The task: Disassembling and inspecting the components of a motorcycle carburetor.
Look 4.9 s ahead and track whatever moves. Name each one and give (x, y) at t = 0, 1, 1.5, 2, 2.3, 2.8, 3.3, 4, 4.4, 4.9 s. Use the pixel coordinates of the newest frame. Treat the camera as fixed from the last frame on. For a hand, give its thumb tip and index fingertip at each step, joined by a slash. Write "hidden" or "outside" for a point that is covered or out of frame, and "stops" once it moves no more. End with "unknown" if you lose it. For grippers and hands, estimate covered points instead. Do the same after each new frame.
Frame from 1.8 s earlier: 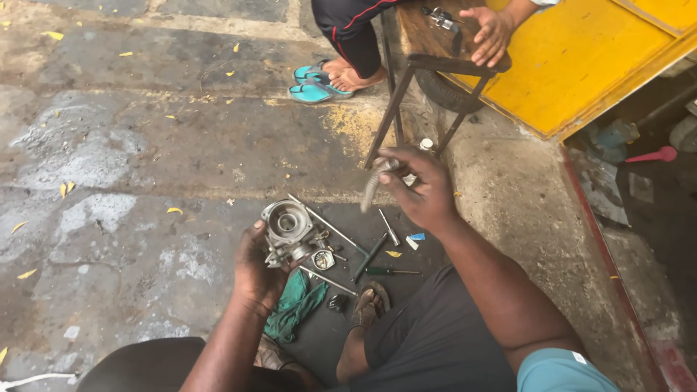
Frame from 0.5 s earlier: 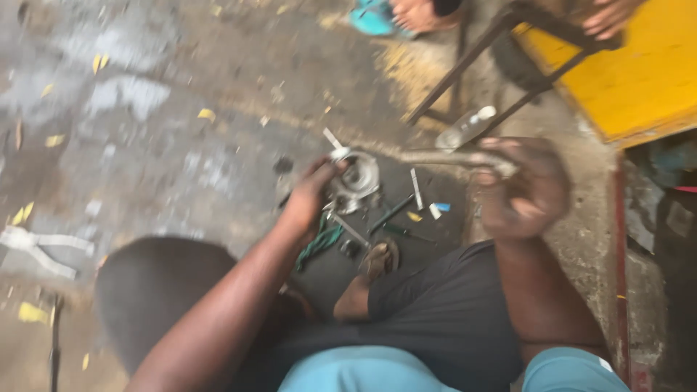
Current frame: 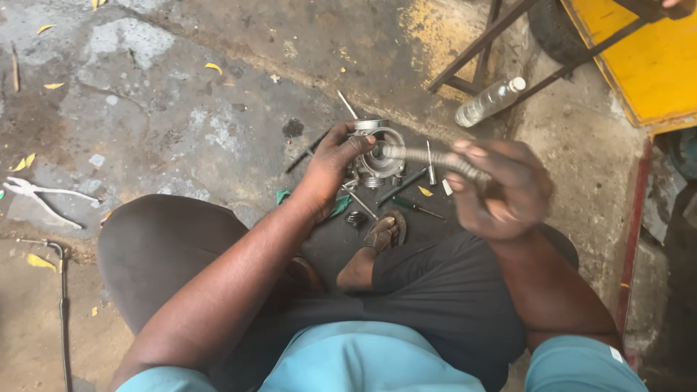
metal carburetor body: (377, 154) (372, 143) (368, 148) (364, 152) (351, 158) (353, 159) (357, 136) (359, 141) (358, 142) (350, 145)
long coil spring: (433, 159) (432, 154) (414, 178) (413, 185) (413, 190) (413, 198) stops
black diaphragm slide with needle: (356, 219) (356, 219) (356, 219) (356, 219) (356, 219) (355, 216) (379, 163) (347, 141) (347, 139) (338, 139)
right hand: (454, 169)/(476, 149) (459, 147)/(477, 123) (404, 154)/(404, 152) unknown

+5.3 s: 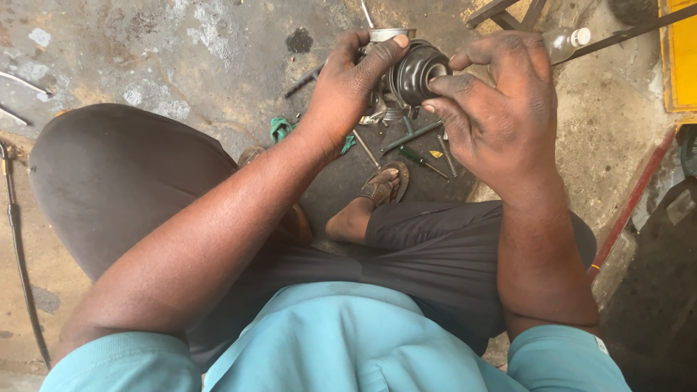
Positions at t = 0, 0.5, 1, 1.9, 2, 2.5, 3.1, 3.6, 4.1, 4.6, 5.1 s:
metal carburetor body: (390, 74) (388, 75) (389, 77) (391, 81) (391, 80) (395, 81) (398, 88) (398, 90) (398, 90) (387, 108) (353, 144)
long coil spring: (448, 156) (448, 156) (448, 156) (448, 156) (448, 156) (448, 156) (448, 156) hidden hidden hidden (545, 59)
black diaphragm slide with needle: (420, 74) (419, 73) (419, 74) (419, 75) (420, 74) (418, 73) (431, 79) (440, 67) (432, 55) (427, 74) (397, 155)
left hand: (396, 43)/(388, 35) (391, 39)/(386, 38) (392, 42)/(387, 42) (395, 45)/(388, 41) (395, 46)/(389, 41) (390, 44)/(388, 42) (376, 51)/(384, 46) (381, 51)/(381, 58) (391, 63)/(383, 55) (371, 79)/(366, 76) (335, 123)/(334, 111)
right hand: (424, 106)/(440, 89) (423, 101)/(440, 88) (419, 106)/(434, 89) (415, 109)/(430, 91) (416, 110)/(430, 91) (438, 104)/(456, 81) (458, 96)/(468, 89) (442, 139)/(443, 138) (431, 138)/(432, 136) (419, 147)/(425, 142) (457, 51)/(454, 44)

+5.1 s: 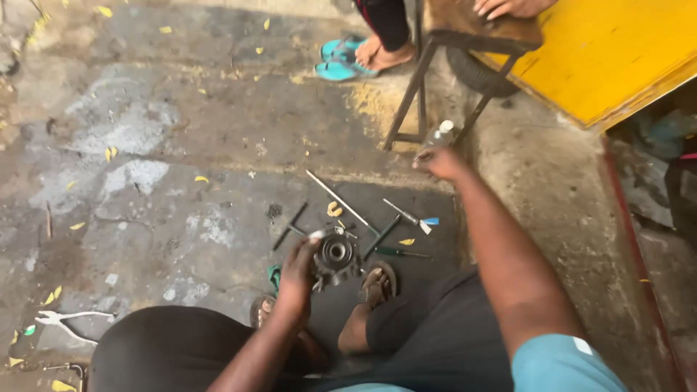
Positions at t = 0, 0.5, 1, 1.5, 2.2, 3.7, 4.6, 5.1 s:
metal carburetor body: (334, 257) (279, 332) (248, 359) (231, 357) (306, 331) (278, 345) (266, 354) (263, 352)
long coil spring: (425, 158) (586, 283) (592, 376) (455, 375) outside (257, 358) (241, 390) (231, 387)
black diaphragm slide with needle: (337, 252) (275, 326) (242, 353) (225, 352) (309, 327) (280, 343) (261, 362) (257, 360)
small metal carburetor cap: (362, 231) (362, 231) (362, 231) (362, 231) (362, 231) (362, 231) (371, 228) (373, 221)
left hand: (311, 246)/(319, 240) (246, 318)/(273, 300) (201, 354)/(228, 323) (188, 353)/(220, 320) (281, 322)/(293, 312) (257, 337)/(265, 326) (239, 350)/(261, 333) (234, 344)/(258, 331)
right hand: (419, 167)/(414, 163) (542, 247)/(545, 228) (534, 279)/(541, 256) (429, 307)/(431, 291) (327, 343)/(330, 326) (320, 335)/(310, 296) (377, 238)/(374, 214) (377, 230)/(374, 208)

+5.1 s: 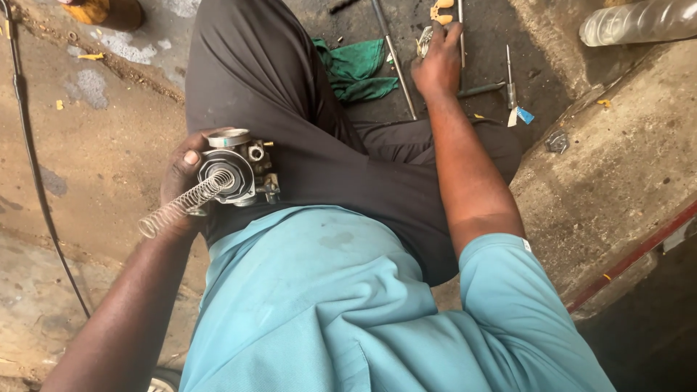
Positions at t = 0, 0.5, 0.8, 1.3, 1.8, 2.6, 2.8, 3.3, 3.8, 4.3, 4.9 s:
metal carburetor body: (234, 170) (232, 169) (241, 169) (264, 163) (273, 163) (281, 165) (284, 166) (277, 178) (276, 183) (271, 168) (266, 178)
long coil spring: (185, 204) (181, 204) (206, 201) (254, 214) (302, 242) (305, 245) (319, 250) (272, 243) (279, 257) (288, 232) (281, 260)
black diaphragm slide with needle: (224, 176) (225, 173) (239, 170) (268, 167) (280, 172) (288, 171) (291, 169) (284, 186) (281, 197) (278, 184) (274, 188)
small metal carburetor cap: (425, 42) (431, 41) (447, 63) (484, 145) (412, 95) hidden hidden hidden hidden hidden hidden
left hand: (196, 152)/(228, 133) (192, 150)/(228, 133) (211, 147)/(234, 132) (249, 152)/(243, 126) (266, 159)/(258, 119) (272, 149)/(271, 114) (275, 186)/(272, 128) (285, 209)/(253, 162) (270, 220)/(269, 168) (279, 210)/(278, 167) (267, 215)/(254, 158)
right hand: (419, 57)/(437, 22) (427, 55)/(440, 18) (440, 72)/(465, 48) (475, 159)/(496, 140) (413, 88)/(423, 89) (368, 91)/(354, 77) (375, 87)/(365, 74) (367, 57)/(370, 48) (368, 18)/(372, 20) (375, 29)/(371, 20) (360, 30)/(364, 16)

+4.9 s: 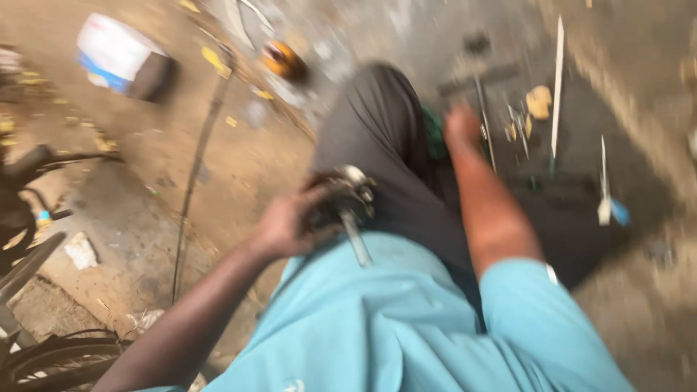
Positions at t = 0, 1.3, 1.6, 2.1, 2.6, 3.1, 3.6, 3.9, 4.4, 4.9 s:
metal carburetor body: (344, 198) (344, 210) (351, 202) (357, 198) (363, 198) (362, 201) (367, 191) (366, 191) (365, 192) (372, 212)
long coil spring: (355, 237) (325, 296) (411, 280) (500, 153) (493, 148) (500, 149) stops
black diaphragm slide with needle: (347, 208) (356, 213) (352, 205) (357, 200) (360, 200) hidden hidden hidden hidden hidden
left hand: (334, 229)/(340, 180) (346, 237)/(364, 194) (346, 227)/(360, 182) (351, 226)/(364, 198) (353, 222)/(352, 207) (353, 210)/(347, 205) (362, 208)/(359, 195) (359, 207)/(357, 197) (380, 202)/(372, 183) (374, 227)/(406, 161)
right hand: (447, 114)/(454, 103) (361, 258)/(349, 234) (433, 226)/(445, 212) (494, 148)/(508, 144) (495, 151)/(507, 145) (490, 151)/(499, 146) (456, 146)/(465, 134) (451, 149)/(455, 135) (457, 154)/(462, 141) (392, 210)/(395, 193)

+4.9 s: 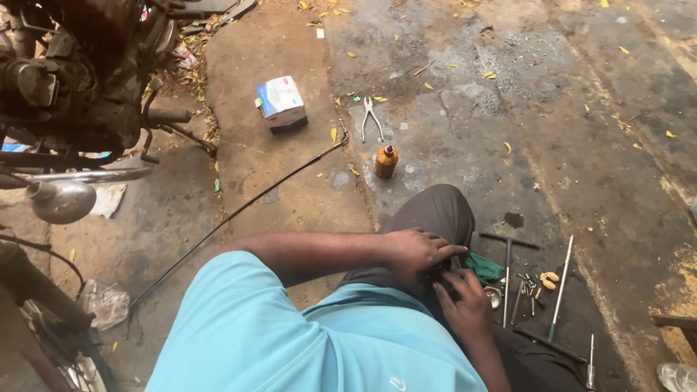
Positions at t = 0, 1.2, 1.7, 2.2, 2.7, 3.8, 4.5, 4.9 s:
metal carburetor body: (433, 272) (424, 267) (406, 275) stops
black diaphragm slide with needle: hidden (427, 264) (445, 255) (431, 218) (435, 217) (448, 243) (448, 255) (454, 262)
left hand: (417, 294)/(464, 248) (414, 290)/(436, 255) (427, 277)/(428, 270) (437, 233)/(436, 239) (440, 234)/(445, 228) (444, 259)/(438, 260) (446, 263)/(424, 265) (432, 231)/(424, 251)
right hand: (436, 286)/(442, 273) (487, 284)/(488, 277) (457, 269)/(462, 263) (478, 270)/(486, 255) (455, 265)/(462, 256) (433, 267)/(464, 237) (441, 269)/(447, 259) (459, 268)/(455, 266)

